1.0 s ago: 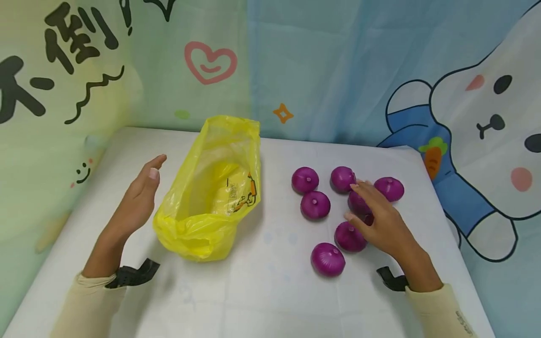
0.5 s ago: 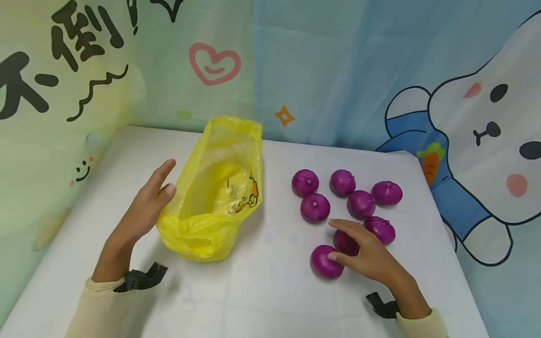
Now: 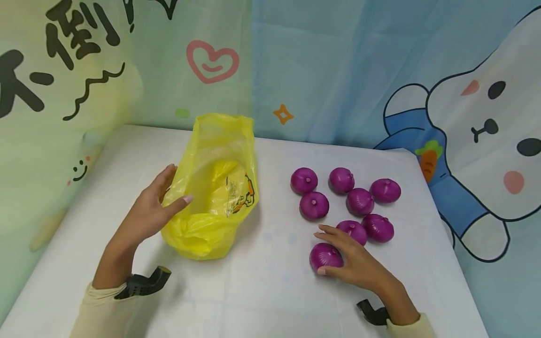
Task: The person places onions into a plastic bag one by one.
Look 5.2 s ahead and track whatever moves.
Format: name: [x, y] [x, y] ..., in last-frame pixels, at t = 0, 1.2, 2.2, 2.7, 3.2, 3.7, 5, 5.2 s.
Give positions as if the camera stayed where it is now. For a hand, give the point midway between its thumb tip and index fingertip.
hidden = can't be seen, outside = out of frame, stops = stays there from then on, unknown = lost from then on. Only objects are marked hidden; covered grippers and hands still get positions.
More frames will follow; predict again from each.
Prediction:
yellow plastic bag: [214, 191] [221, 191] [227, 196] [237, 198] [239, 200] [240, 206] stops
purple onion: [325, 258] [315, 213] [264, 159] [245, 159] [233, 175] [228, 188] [235, 193] [235, 193]
left hand: [192, 180] [197, 184] [208, 187] [219, 189] [222, 190] [220, 191] [207, 192] [206, 192]
right hand: [323, 250] [313, 214] [263, 157] [242, 162] [231, 179] [230, 190] [261, 196] [278, 194]

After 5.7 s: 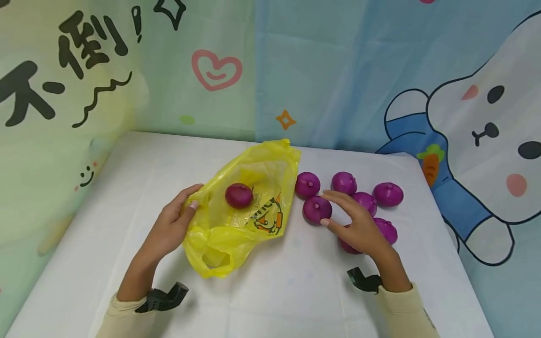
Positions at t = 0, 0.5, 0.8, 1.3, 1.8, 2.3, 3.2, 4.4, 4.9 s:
purple onion: [352, 241] [352, 241] [354, 239] [348, 237] [342, 231] [334, 209] [286, 179] [248, 181] [251, 180]
left hand: [209, 195] [210, 197] [210, 197] [211, 199] [213, 201] [219, 201] [217, 204] stops
right hand: [327, 208] [358, 223] [357, 229] [345, 233] [339, 228] [331, 207] [288, 177] [248, 179] [254, 176]

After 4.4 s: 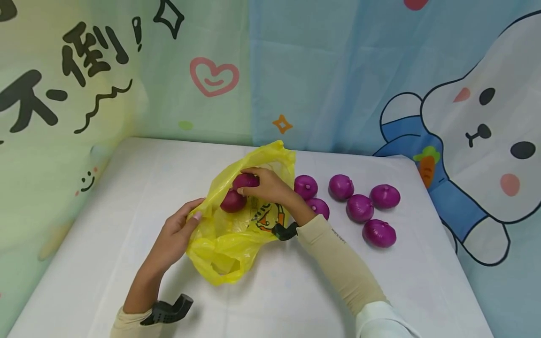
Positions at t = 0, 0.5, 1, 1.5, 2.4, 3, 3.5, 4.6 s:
purple onion: [246, 183] [249, 182] [252, 190] stops
left hand: [213, 206] [212, 206] [214, 206] [214, 207] [213, 208] [205, 204] stops
right hand: [246, 181] [252, 179] [254, 191] [251, 188] [286, 178] [314, 188] [317, 202] [321, 205]

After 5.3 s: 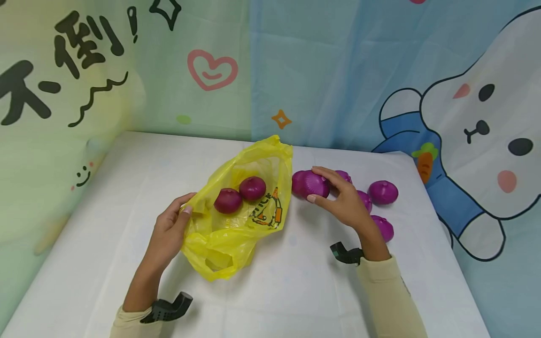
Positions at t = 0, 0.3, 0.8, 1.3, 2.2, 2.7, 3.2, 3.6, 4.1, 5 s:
purple onion: [314, 185] [299, 181] [272, 173] [265, 173] [253, 175] [247, 174] [246, 172] [245, 173] [228, 182] [228, 182]
right hand: [316, 183] [304, 178] [279, 172] [267, 171] [256, 169] [249, 167] [249, 164] [248, 165] [251, 170] [299, 161]

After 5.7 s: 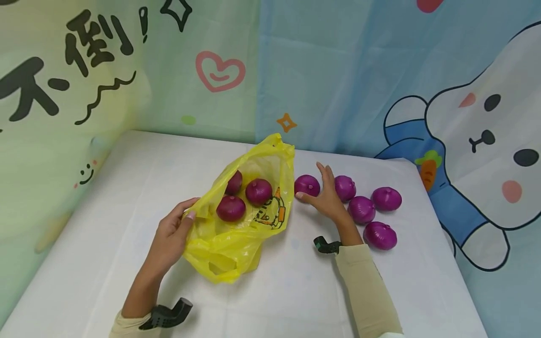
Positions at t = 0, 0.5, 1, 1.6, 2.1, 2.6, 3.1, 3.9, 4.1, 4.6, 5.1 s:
purple onion: [307, 188] [307, 188] [307, 180] [309, 168] [296, 159] [274, 170] [258, 175] [245, 176] [246, 178] [246, 185] [243, 203]
right hand: [314, 177] [309, 181] [311, 174] [316, 163] [307, 156] [283, 164] [268, 170] [254, 169] [249, 169] [247, 179] [255, 178]

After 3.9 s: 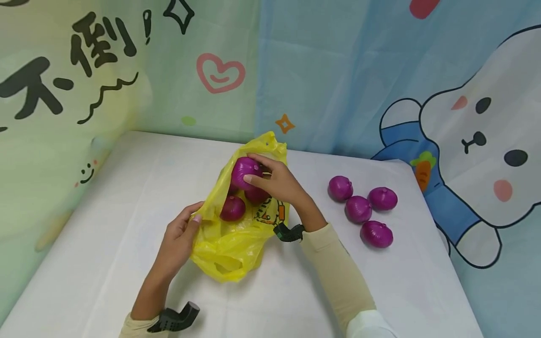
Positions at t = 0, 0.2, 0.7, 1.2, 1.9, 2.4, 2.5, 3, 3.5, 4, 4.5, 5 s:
purple onion: [246, 174] [246, 176] [246, 183] [243, 201] stops
purple onion: [377, 235] [377, 235] [377, 235] [377, 235] [377, 235] [377, 235] [377, 235] [377, 234] [377, 235] [368, 219] [342, 206] [317, 187]
left hand: [212, 209] [215, 210] [214, 210] [213, 207] [210, 205] [222, 203] [224, 202] [217, 199] [214, 199] [213, 199] [216, 201] [214, 203]
right hand: [254, 168] [250, 168] [247, 178] [255, 177] [316, 177] [364, 193] [371, 198] [382, 215] [378, 222] [371, 211] [349, 197] [324, 178]

